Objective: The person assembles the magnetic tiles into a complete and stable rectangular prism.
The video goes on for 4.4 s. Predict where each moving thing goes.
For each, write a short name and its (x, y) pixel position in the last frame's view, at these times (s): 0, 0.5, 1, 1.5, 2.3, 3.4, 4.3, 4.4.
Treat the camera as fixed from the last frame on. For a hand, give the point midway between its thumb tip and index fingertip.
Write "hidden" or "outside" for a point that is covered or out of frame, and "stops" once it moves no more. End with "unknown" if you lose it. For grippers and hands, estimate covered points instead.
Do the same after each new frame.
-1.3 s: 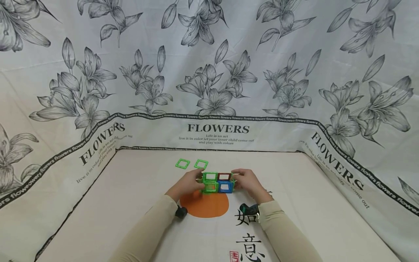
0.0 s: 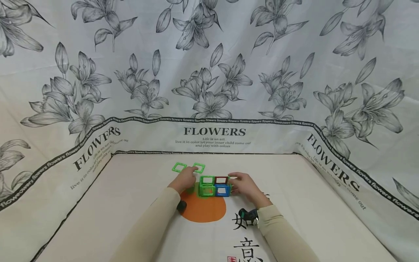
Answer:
green square magnetic tile: (198, 168) (199, 168) (196, 174) (195, 177) (191, 177) (197, 170) (206, 171) (207, 171)
left hand: (203, 172) (204, 174) (201, 178) (200, 178) (198, 183) (204, 172) (214, 174) (215, 174)

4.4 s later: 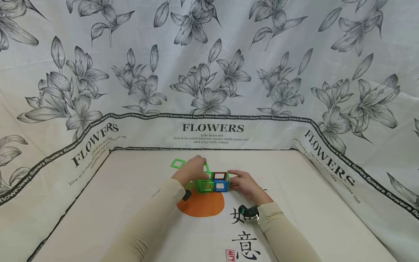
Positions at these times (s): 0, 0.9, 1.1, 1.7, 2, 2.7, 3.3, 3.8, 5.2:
green square magnetic tile: (206, 167) (216, 171) (218, 172) (223, 174) (223, 175) (225, 176) (225, 176) (225, 176) (220, 176)
left hand: (214, 170) (223, 174) (225, 175) (229, 177) (230, 177) (232, 180) (232, 180) (232, 180) (211, 167)

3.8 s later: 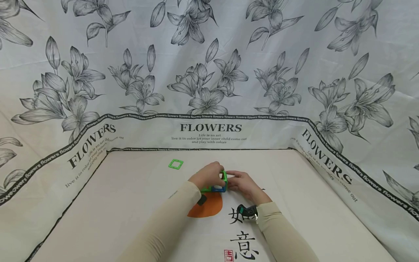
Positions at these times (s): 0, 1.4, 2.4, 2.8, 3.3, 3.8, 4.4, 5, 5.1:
left hand: (230, 180) (209, 167) (187, 163) (186, 164) (183, 166) stops

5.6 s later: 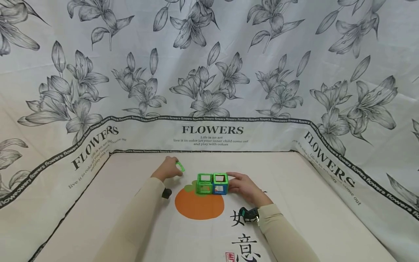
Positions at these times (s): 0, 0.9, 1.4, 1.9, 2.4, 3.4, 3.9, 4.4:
green square magnetic tile: (180, 167) (187, 163) (193, 168) (198, 171) (201, 174) (204, 177) stops
left hand: (187, 168) (194, 165) (199, 169) (205, 174) (208, 176) (213, 178) stops

